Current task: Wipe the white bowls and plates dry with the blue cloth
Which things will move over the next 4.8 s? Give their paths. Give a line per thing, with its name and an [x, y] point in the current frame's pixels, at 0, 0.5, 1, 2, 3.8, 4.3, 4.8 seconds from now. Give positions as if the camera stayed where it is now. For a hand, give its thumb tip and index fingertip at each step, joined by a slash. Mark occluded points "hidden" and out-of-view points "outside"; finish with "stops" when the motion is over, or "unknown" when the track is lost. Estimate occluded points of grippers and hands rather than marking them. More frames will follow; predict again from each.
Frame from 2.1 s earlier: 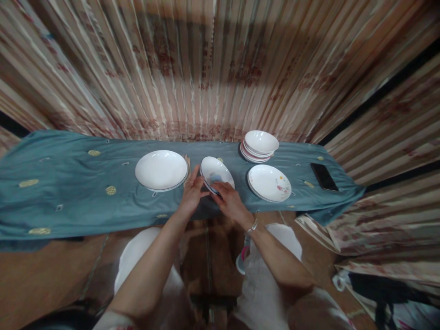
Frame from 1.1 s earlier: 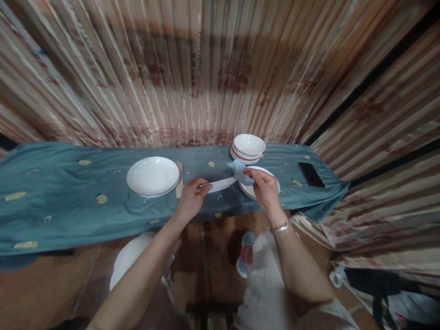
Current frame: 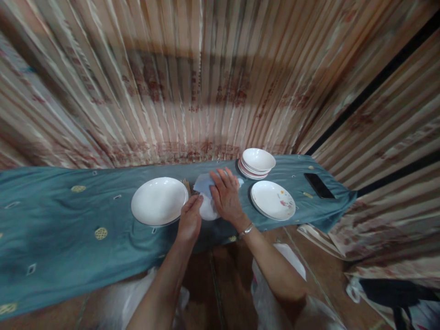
small white dish: [213, 200] [213, 197] [214, 199] [218, 195] [213, 198] [210, 195] [211, 189]
light blue cloth: [208, 186] [225, 176] [206, 189] [234, 182] [213, 178] [225, 183] [226, 186]
left hand: [206, 197]/[203, 198] [203, 199]/[201, 202] [206, 200]/[203, 204] [201, 196]/[206, 195] [202, 194]/[201, 197] [195, 194]/[195, 198] [195, 189]/[196, 186]
right hand: [214, 188]/[210, 174] [230, 178]/[225, 170] [204, 198]/[199, 184] [237, 178]/[232, 179] [220, 180]/[216, 169] [230, 186]/[228, 176] [227, 199]/[233, 182]

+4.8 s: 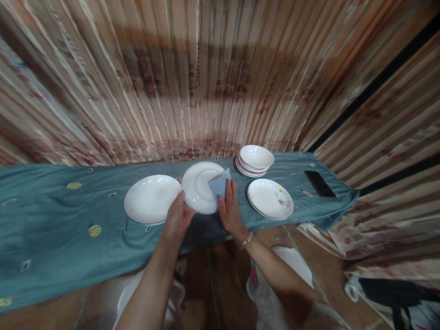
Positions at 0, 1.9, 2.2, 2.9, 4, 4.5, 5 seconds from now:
small white dish: [204, 188] [210, 193] [209, 192] [214, 188] [214, 190] [213, 189] [216, 185]
light blue cloth: [220, 184] [217, 185] [218, 189] [209, 197] [223, 185] [223, 190] [211, 196]
left hand: [187, 187]/[190, 185] [197, 193]/[200, 193] [195, 191]/[199, 189] [197, 191]/[199, 193] [201, 191]/[201, 193] [199, 189]/[202, 189] [200, 190]/[200, 192]
right hand: [221, 198]/[228, 180] [214, 199]/[220, 179] [217, 203]/[222, 184] [210, 212]/[208, 194] [220, 195]/[229, 179] [219, 204]/[226, 186] [211, 211]/[209, 192]

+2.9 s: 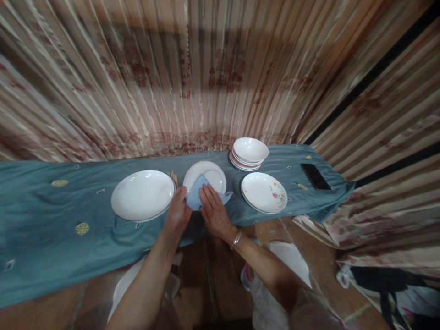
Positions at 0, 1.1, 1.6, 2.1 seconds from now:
light blue cloth: [200, 192] [215, 180] [215, 185] [202, 191]
right hand: [201, 208]/[198, 190] [212, 190]/[222, 173] [211, 199]/[218, 181] [202, 206]/[200, 187]

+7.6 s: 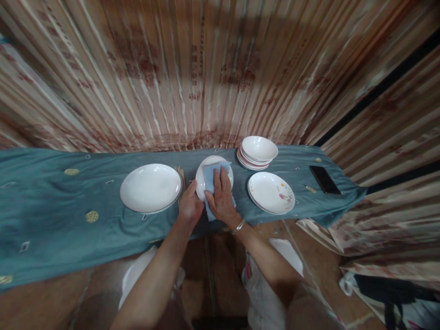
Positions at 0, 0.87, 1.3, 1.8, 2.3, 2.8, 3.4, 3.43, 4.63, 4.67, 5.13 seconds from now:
light blue cloth: [214, 181] [211, 174] [221, 184] [223, 193] [223, 195] [225, 202] [214, 186] [213, 186] [233, 175] [233, 175] [231, 188]
right hand: [206, 192]/[216, 170] [206, 185]/[204, 167] [223, 175]/[227, 160] [220, 190]/[233, 173] [226, 203]/[229, 182] [238, 200]/[228, 191] [214, 202]/[210, 186] [214, 202]/[209, 187] [225, 190]/[235, 173] [225, 191]/[235, 174] [219, 207]/[231, 189]

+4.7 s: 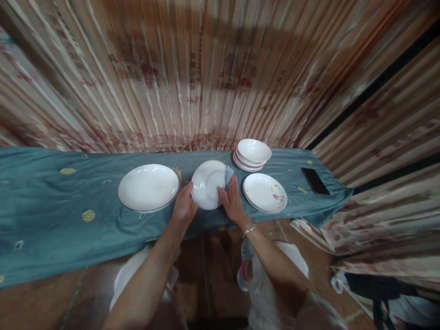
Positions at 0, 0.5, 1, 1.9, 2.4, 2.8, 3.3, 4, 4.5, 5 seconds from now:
small white dish: [210, 185] [210, 183] hidden hidden [209, 182] [210, 180] [212, 180] [216, 189] [216, 195] [215, 197]
light blue cloth: [229, 176] [227, 188] [212, 197] [207, 171] [221, 180] [214, 184] [224, 178] [231, 210] [234, 224] [240, 197]
right hand: [221, 191]/[231, 175] [215, 207]/[227, 189] [199, 229]/[199, 209] [202, 194]/[199, 177] [210, 201]/[216, 185] [206, 210]/[209, 189] [218, 194]/[221, 180] [233, 188]/[226, 191] [233, 202]/[232, 213] [245, 187]/[244, 199]

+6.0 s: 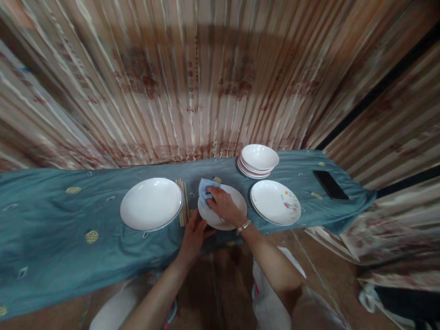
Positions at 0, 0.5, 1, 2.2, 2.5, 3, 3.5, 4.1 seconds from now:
light blue cloth: [207, 192] [206, 216] [226, 220] [211, 186] [203, 196] [208, 220] [223, 219] [224, 187]
left hand: [209, 218]/[203, 207] [210, 219]/[205, 206] [211, 218]/[203, 203] [213, 215]/[203, 199] [210, 215]/[200, 199] stops
right hand: [209, 199]/[206, 190] [210, 220]/[206, 224] [232, 224]/[226, 224] [212, 194]/[210, 181] [205, 205]/[199, 194] [213, 225]/[206, 224] [230, 223]/[223, 223] [226, 194]/[221, 189]

